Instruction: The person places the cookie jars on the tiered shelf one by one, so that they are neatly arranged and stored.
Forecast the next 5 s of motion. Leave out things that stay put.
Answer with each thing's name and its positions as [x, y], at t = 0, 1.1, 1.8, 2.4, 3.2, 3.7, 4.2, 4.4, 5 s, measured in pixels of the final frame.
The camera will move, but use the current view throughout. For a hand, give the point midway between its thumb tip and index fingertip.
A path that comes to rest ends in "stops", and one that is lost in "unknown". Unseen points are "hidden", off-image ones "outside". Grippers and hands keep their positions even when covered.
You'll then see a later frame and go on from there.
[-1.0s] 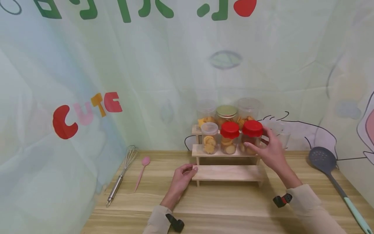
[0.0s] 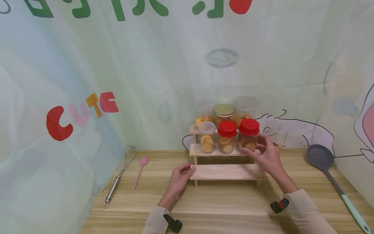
tall clear cookie jar: [275, 140] [275, 140] [275, 140] [275, 143] [279, 151] [272, 152] [242, 158] [232, 158] [219, 156]
right hand: [241, 141] [269, 142] [271, 137] [269, 138] [272, 145] [265, 146] [236, 155] [226, 156] [213, 155]

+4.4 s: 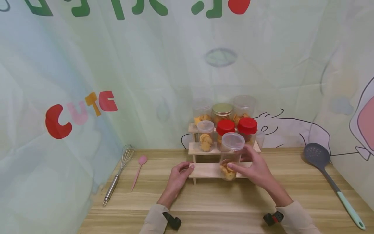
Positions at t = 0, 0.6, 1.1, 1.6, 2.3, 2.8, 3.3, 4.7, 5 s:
tall clear cookie jar: [231, 156] [218, 154] stops
small clear cookie jar: [259, 140] [259, 140] [259, 140] [259, 140] [259, 140] [259, 140] [260, 140] [270, 155] [263, 157]
right hand: [225, 154] [212, 153] [214, 155] [233, 154] [258, 138] [254, 134] [252, 133] [264, 145] [258, 147]

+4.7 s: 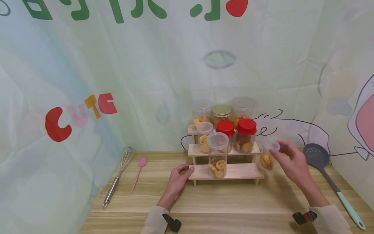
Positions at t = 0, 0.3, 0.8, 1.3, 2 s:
small clear cookie jar: [269, 155] [263, 157] [247, 160] [238, 159] [237, 159]
right hand: [264, 146] [258, 148] [242, 151] [232, 151] [232, 153]

